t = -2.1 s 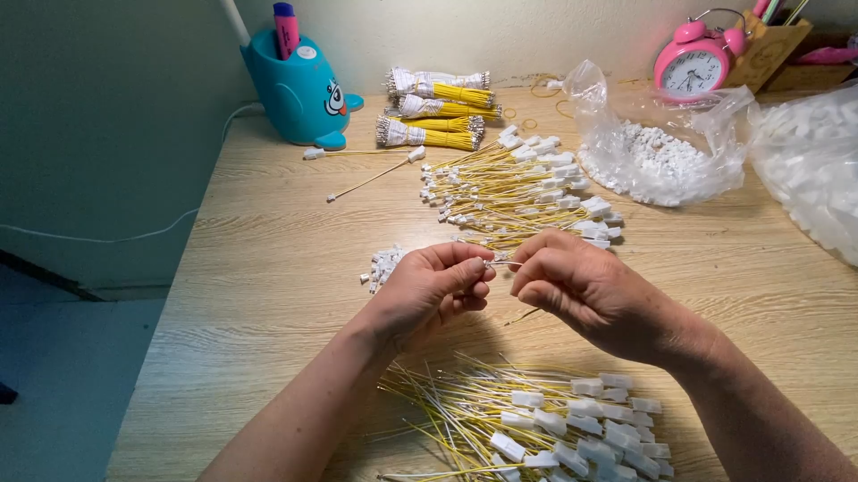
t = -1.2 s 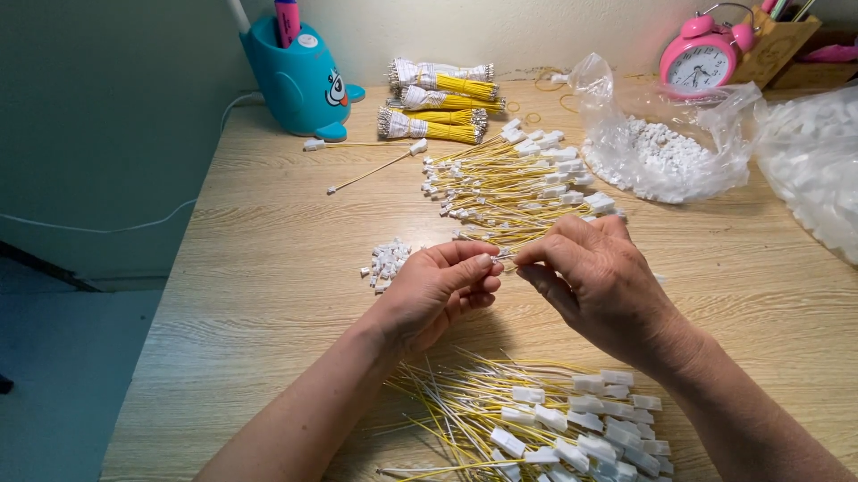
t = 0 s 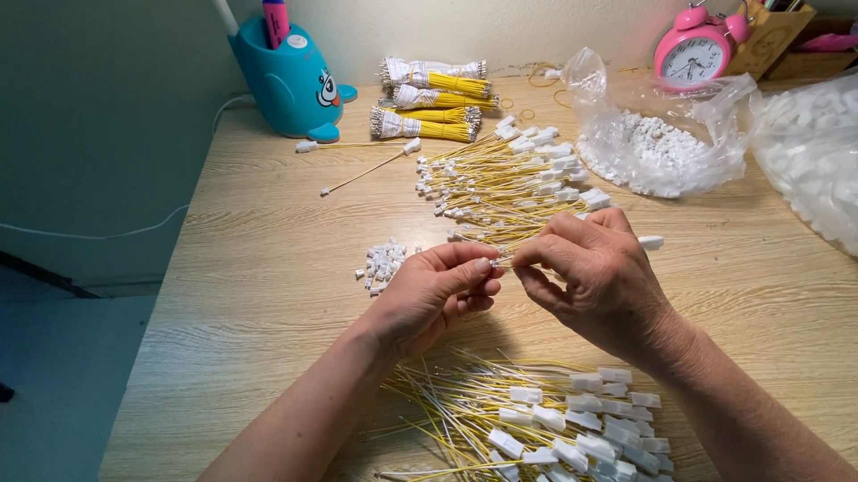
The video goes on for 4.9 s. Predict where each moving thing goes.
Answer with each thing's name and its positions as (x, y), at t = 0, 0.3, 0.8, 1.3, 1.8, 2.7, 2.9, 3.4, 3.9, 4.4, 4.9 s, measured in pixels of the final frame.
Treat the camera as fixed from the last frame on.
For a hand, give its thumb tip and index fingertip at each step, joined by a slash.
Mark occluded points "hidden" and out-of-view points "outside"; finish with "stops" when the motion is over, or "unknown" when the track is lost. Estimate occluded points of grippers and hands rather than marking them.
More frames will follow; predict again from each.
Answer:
left hand: (488, 267)/(496, 257) (489, 266)/(498, 257) (493, 273)/(501, 266) (493, 275)/(501, 268) (493, 281)/(497, 259) (492, 285)/(496, 262) (492, 286)/(497, 266) (491, 283)/(498, 264) (498, 268)/(503, 267) (500, 267)/(504, 267) (492, 256)/(499, 260)
right hand: (523, 258)/(519, 269) (518, 258)/(516, 270) (517, 261)/(522, 275) (517, 255)/(529, 281) (521, 267)/(524, 280) (512, 271)/(518, 282) (511, 269)/(516, 282) (510, 275)/(517, 282) (515, 269)/(524, 270) (507, 268)/(519, 271) (519, 263)/(525, 263)

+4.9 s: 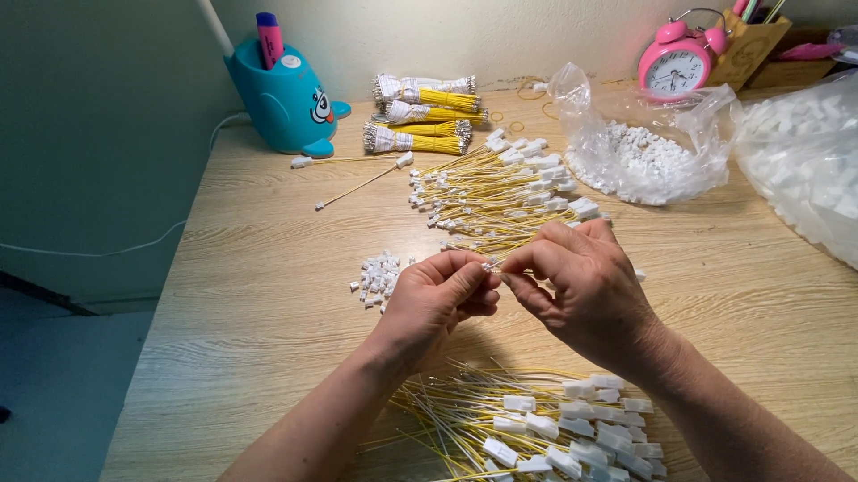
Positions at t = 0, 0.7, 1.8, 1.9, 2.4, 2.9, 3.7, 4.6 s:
left hand: (482, 267)/(489, 270) (483, 272)/(489, 278) (487, 275)/(492, 285) (487, 275)/(490, 286) (489, 280)/(493, 288) (489, 279)/(496, 284) (493, 280)/(498, 285) (486, 269)/(492, 272)
right hand: (507, 273)/(513, 273) (508, 264)/(511, 277) (508, 276)/(517, 279) (508, 276)/(517, 278) (497, 276)/(514, 286) (494, 280)/(510, 286) (497, 284)/(515, 285) (520, 272)/(529, 282)

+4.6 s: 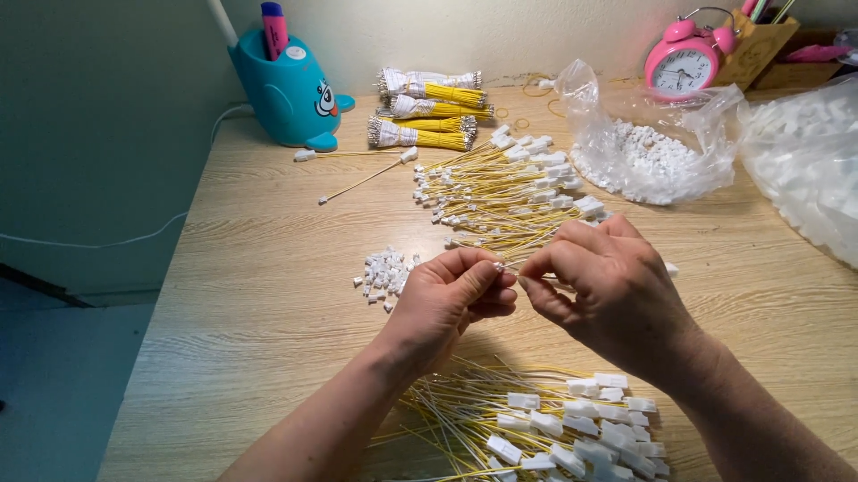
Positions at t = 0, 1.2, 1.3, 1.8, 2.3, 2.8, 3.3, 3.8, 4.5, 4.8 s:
yellow and white wire pair with white plug: (550, 277) (552, 279) (552, 280) (542, 281) (538, 280) (523, 249) (519, 238) (519, 234) (518, 234) (543, 240)
left hand: (494, 266)/(499, 269) (498, 270)/(503, 272) (497, 271)/(504, 272) (500, 275)/(505, 274) (497, 270)/(503, 271) (474, 253)/(475, 252) (447, 239)/(456, 231) (448, 239)/(444, 221) (452, 240)/(449, 227) (479, 259)/(476, 231)
right hand: (529, 269)/(539, 279) (523, 271)/(534, 279) (524, 272)/(535, 280) (512, 275)/(525, 281) (506, 275)/(520, 278) (541, 276)/(535, 220) (575, 254)/(558, 238) (593, 211)/(582, 213) (578, 194)/(580, 221) (599, 206)/(604, 198)

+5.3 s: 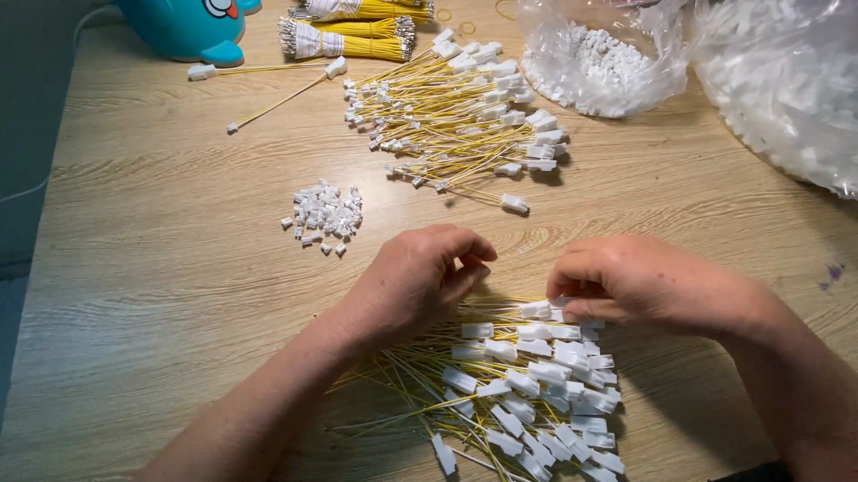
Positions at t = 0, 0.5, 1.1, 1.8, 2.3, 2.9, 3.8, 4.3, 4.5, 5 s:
yellow and white wire pair with white plug: (509, 300) (522, 282) (474, 156) (451, 161) (462, 163) (455, 169) (422, 200) (423, 197) (426, 199) (428, 191)
left hand: (478, 273)/(489, 262) (479, 315)/(491, 289) (468, 310)/(470, 290) (388, 157)/(396, 163) (387, 170)/(388, 156) (382, 169)/(380, 151) (420, 201)/(420, 176) (346, 175)/(348, 170) (361, 189)/(348, 189) (370, 165)/(369, 167)
right hand: (563, 318)/(563, 309) (570, 278)/(574, 275) (502, 165)/(515, 163) (501, 176)/(499, 168) (508, 155)/(510, 150) (515, 162)/(516, 123) (430, 194)/(430, 204) (430, 201)/(429, 201) (431, 197)/(430, 197) (430, 194)/(431, 191)

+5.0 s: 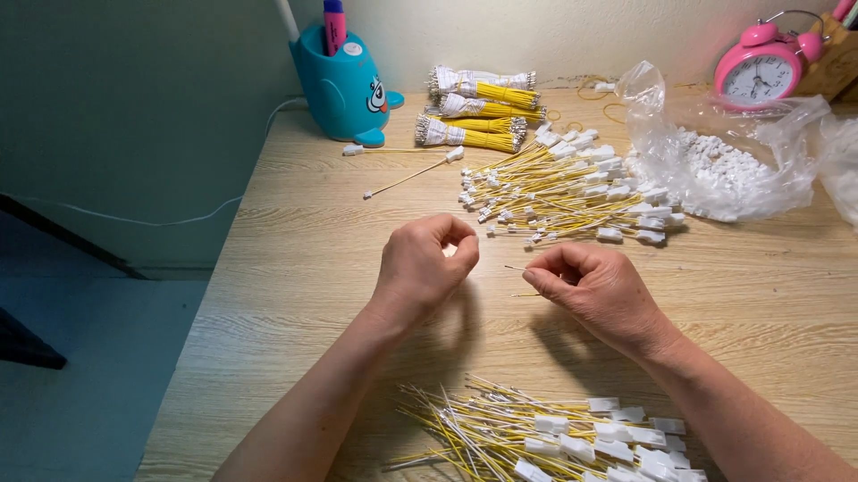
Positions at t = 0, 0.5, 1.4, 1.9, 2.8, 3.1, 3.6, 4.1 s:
yellow and white wire pair with white plug: (528, 272) (573, 271) (581, 277) (586, 280) (584, 280) stops
left hand: (478, 241)/(475, 242) (514, 256)/(525, 263) (517, 255)/(527, 268) (521, 256)/(530, 272) stops
right hand: (528, 273)/(529, 271) (549, 267)/(553, 269) (551, 266)/(554, 274) (557, 268)/(558, 279) (559, 268)/(562, 281) (560, 267)/(563, 283) (555, 266)/(566, 286) (551, 265)/(555, 274)

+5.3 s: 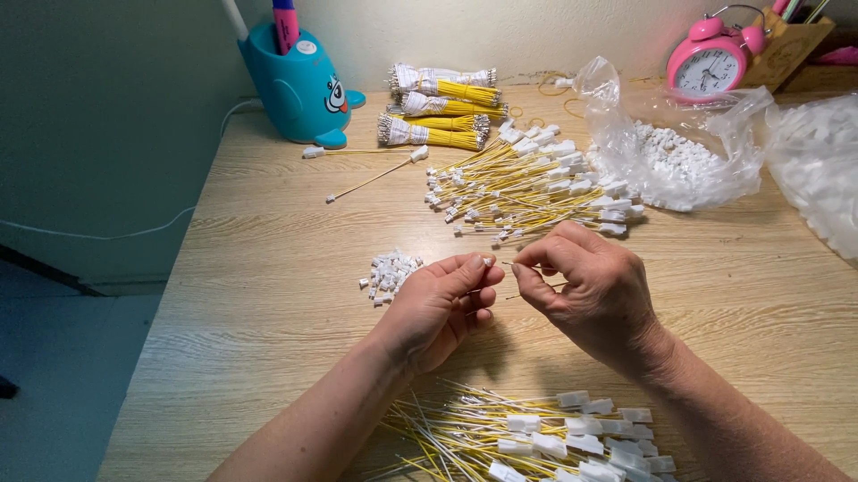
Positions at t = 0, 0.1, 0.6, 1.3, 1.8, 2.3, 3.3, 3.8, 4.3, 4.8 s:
yellow and white wire pair with white plug: (547, 276) (546, 278) (546, 282) (542, 286) (541, 285) (523, 285) (510, 276) (541, 271) stops
right hand: (521, 260)/(522, 272) (518, 261)/(517, 274) (517, 263)/(517, 275) (511, 265)/(513, 279) (506, 268)/(512, 281) (513, 272)/(502, 274) (502, 279)/(503, 276) (514, 260)/(516, 276) stops

